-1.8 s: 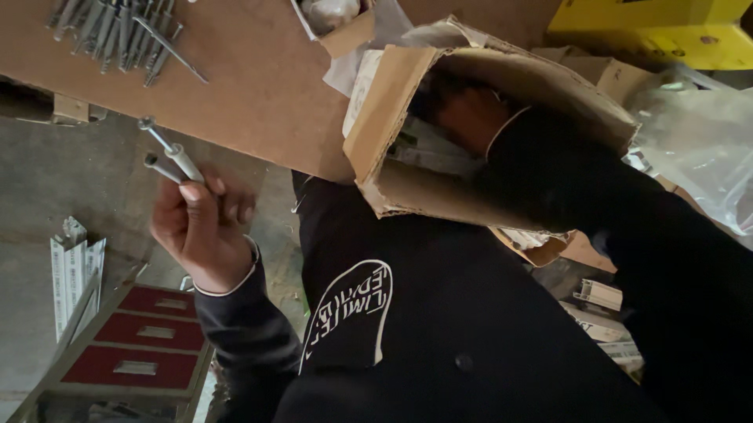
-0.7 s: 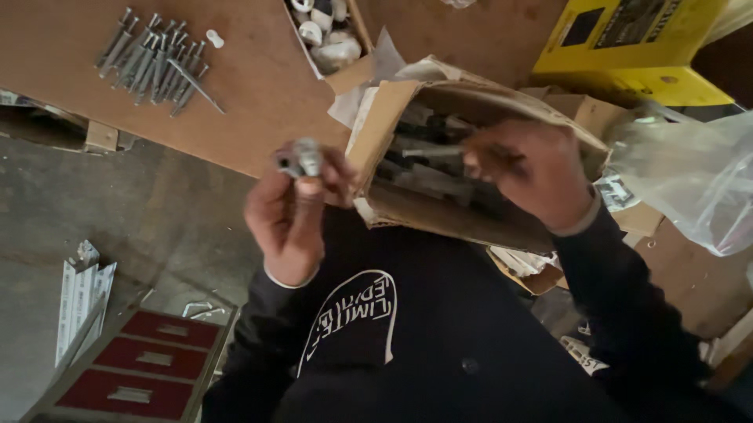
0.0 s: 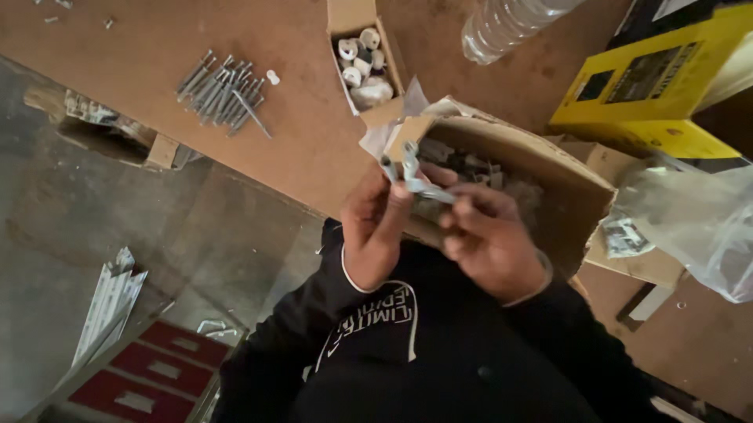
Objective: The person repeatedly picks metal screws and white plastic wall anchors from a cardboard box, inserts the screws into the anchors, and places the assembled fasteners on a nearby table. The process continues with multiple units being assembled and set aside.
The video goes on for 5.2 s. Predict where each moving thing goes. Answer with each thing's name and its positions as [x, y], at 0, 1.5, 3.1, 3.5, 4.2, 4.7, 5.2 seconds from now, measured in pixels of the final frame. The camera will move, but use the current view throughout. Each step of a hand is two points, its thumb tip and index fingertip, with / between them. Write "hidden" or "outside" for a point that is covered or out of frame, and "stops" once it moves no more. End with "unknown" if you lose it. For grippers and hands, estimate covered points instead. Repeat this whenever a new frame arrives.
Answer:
grey plastic wall anchor: [389, 169] [334, 175] [161, 191] [191, 156] [192, 157] [223, 160] [217, 153]
screw in pale wall anchor: [411, 167] [351, 155] [278, 73] stops
left hand: [401, 182]/[420, 182] [344, 183]/[354, 171] [175, 192]/[204, 198] [204, 163]/[232, 177] [200, 163]/[228, 180] [229, 164]/[252, 181] [223, 160]/[249, 179]
right hand: [466, 203]/[450, 187] [342, 186]/[338, 161] [527, 118]/[520, 117] [471, 192]/[460, 171] [473, 231]/[461, 224] [473, 209]/[469, 205] [445, 186]/[448, 186]

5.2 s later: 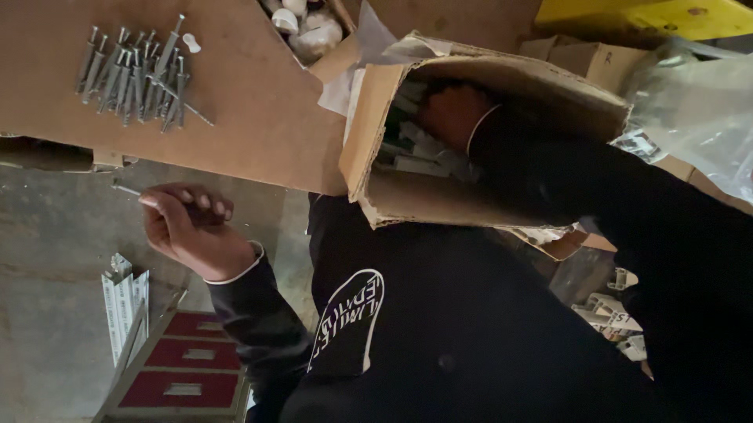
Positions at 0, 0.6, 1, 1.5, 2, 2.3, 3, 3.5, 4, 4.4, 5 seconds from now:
grey plastic wall anchor: [129, 190] [127, 196] [131, 195] [133, 198] [128, 200] [105, 213] [416, 138] [413, 128] [362, 152] [343, 161] [369, 174]
screw in grey wall anchor: hidden hidden hidden hidden hidden [434, 121] [526, 155] [554, 151] [562, 160] [536, 163] [489, 152]
long metal screw: hidden hidden hidden hidden hidden [437, 136] [487, 215] [501, 201] [451, 204] [438, 214] [447, 222]
left hand: [139, 198]/[184, 205] [135, 207]/[180, 212] [137, 206]/[183, 211] [138, 206]/[183, 212] [133, 211]/[180, 217] [112, 224]/[167, 225] [498, 207]/[445, 182] [496, 207]/[456, 158] [448, 206]/[404, 165] [434, 210]/[347, 130] [445, 223]/[403, 192]
right hand: [429, 123]/[433, 122] [425, 103]/[430, 98] [429, 114]/[430, 106] [430, 117]/[429, 110] [441, 130]/[445, 125] [448, 124]/[445, 112] [502, 182]/[501, 190] [522, 173]/[504, 174] [561, 157]/[551, 162] [537, 162]/[526, 137] [442, 197]/[438, 162]

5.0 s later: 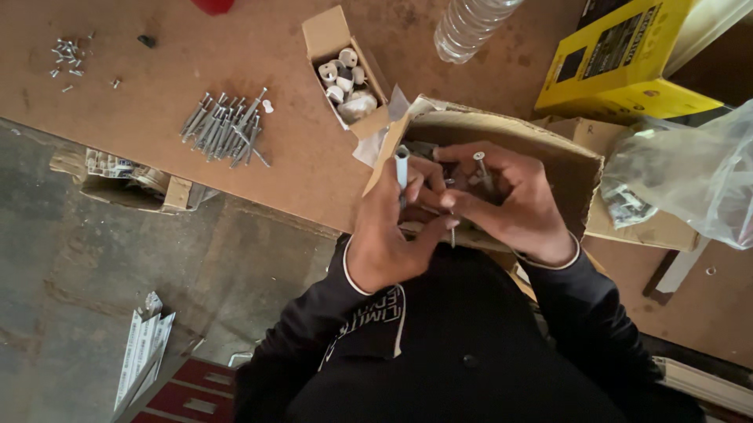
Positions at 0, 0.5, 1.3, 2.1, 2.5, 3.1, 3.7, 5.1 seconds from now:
grey plastic wall anchor: [401, 170] [408, 181] [434, 204] [431, 213] [438, 225] [430, 198] [433, 176] [276, 143]
screw in grey wall anchor: [484, 172] [618, 148] [592, 162] [487, 218] [483, 226] [514, 183] [472, 188] [281, 139]
long metal screw: [452, 216] [526, 161] [490, 178] [446, 205] [451, 224] [441, 185] [433, 154] hidden
left hand: [450, 218]/[423, 179] [425, 212]/[421, 181] [426, 210]/[424, 231] [428, 220]/[420, 238] [434, 238]/[427, 228] [422, 209]/[434, 199] [429, 198]/[433, 179] [279, 149]/[275, 148]
right hand: [450, 202]/[448, 177] [560, 147]/[562, 144] [527, 149]/[525, 128] [466, 209]/[439, 185] [470, 224]/[473, 220] [492, 186]/[467, 167] [456, 179]/[427, 164] [486, 174]/[475, 158]

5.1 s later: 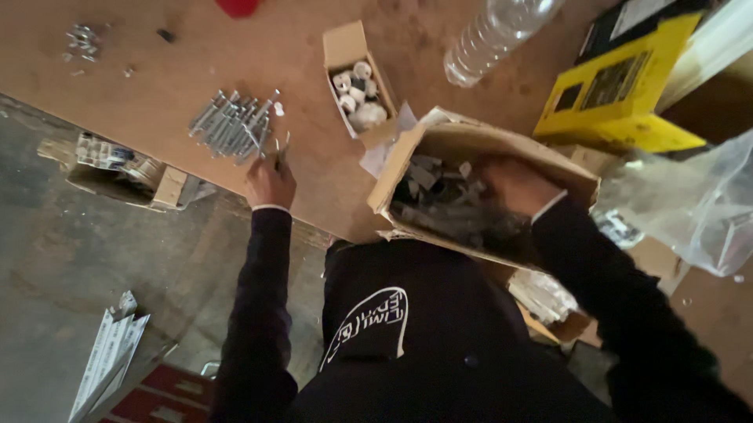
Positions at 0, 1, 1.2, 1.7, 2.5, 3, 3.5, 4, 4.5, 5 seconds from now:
grey plastic wall anchor: [278, 153] [280, 149] [288, 141] stops
screw in grey wall anchor: hidden hidden hidden hidden hidden hidden hidden hidden [481, 185] [401, 247]
left hand: [280, 160]/[276, 158] [272, 158]/[255, 146] [279, 162]/[259, 150] [291, 171]/[280, 167] [265, 208]/[261, 203] [265, 209]/[262, 204] [262, 215]/[259, 209] [262, 218]/[260, 211] [267, 200]/[266, 189] [426, 251]/[430, 231]
right hand: [481, 196]/[471, 180] [443, 188]/[443, 181] [430, 193]/[431, 184] [401, 206]/[393, 190] [461, 207]/[459, 192] [424, 199]/[424, 187] [423, 209]/[427, 203] [424, 216]/[426, 208] [485, 203]/[482, 199] [422, 271]/[421, 251]

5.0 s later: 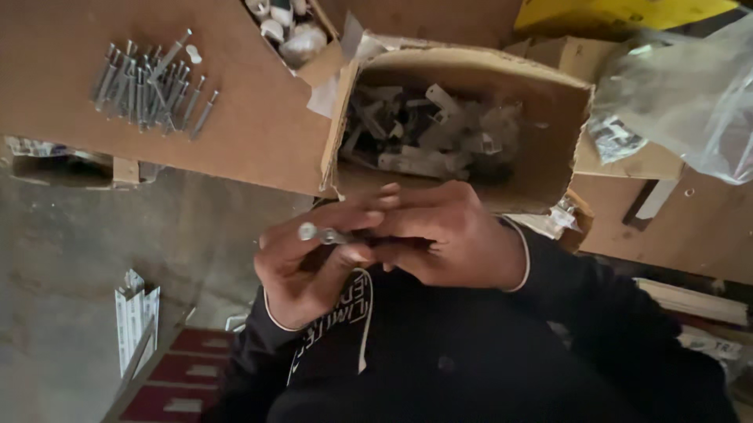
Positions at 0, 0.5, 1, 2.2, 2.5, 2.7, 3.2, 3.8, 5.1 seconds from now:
screw in grey wall anchor: [335, 236] [238, 214] [222, 212] [335, 229] [284, 237] [212, 251] [181, 263] [178, 252] [156, 246]
screw in grey wall anchor: hidden hidden hidden hidden [306, 238] [231, 253] [192, 257] [195, 246] [171, 239]
left hand: [364, 241]/[369, 210] [242, 213]/[256, 193] [228, 208]/[244, 187] [334, 241]/[370, 229] [297, 259]/[316, 262] [239, 266]/[267, 268] [160, 279]/[236, 272] [164, 260]/[239, 261] [136, 254]/[216, 254]
right hand: [372, 256]/[365, 233] [420, 127]/[414, 120] [389, 121]/[385, 115] [339, 250]/[347, 234] [416, 145]/[419, 136] [403, 139]/[378, 112] [404, 136]/[396, 125] [460, 157]/[461, 151] [424, 119]/[425, 107]

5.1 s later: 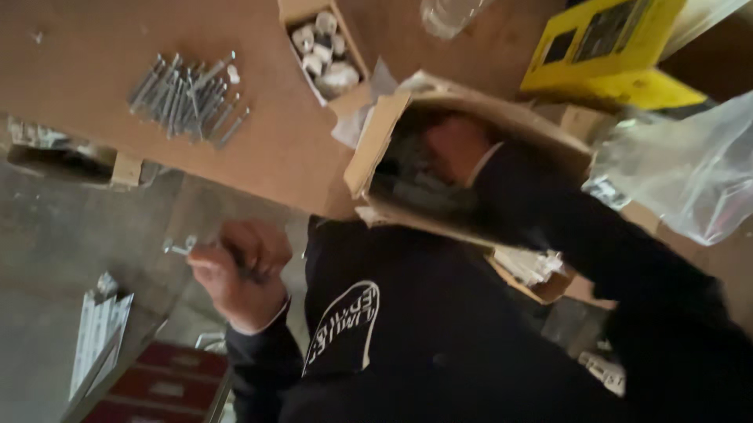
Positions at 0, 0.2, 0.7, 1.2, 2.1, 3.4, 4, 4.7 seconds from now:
screw in grey wall anchor: [200, 251] [210, 245] [320, 206] [371, 213] [237, 268] [222, 261] [209, 269] [214, 263]
screw in grey wall anchor: [214, 246] [226, 237] [325, 200] [374, 209] [249, 256] [234, 250] [220, 258] [224, 254]
screw in grey wall anchor: hidden [430, 147] [406, 240] [384, 221] [252, 264] [230, 263] [216, 270] [219, 266]
left hand: [185, 256]/[249, 264] [202, 243]/[273, 238] [329, 201]/[389, 181] [385, 217]/[414, 216] [244, 242]/[284, 270] [265, 231]/[267, 264] [252, 235]/[259, 268] [255, 232]/[259, 264]
right hand: [435, 158]/[437, 147] [446, 170]/[443, 167] [422, 240]/[426, 227] [389, 246]/[397, 217] [417, 152]/[407, 142] [442, 170]/[442, 163] [392, 162]/[383, 151] [387, 169]/[381, 159]

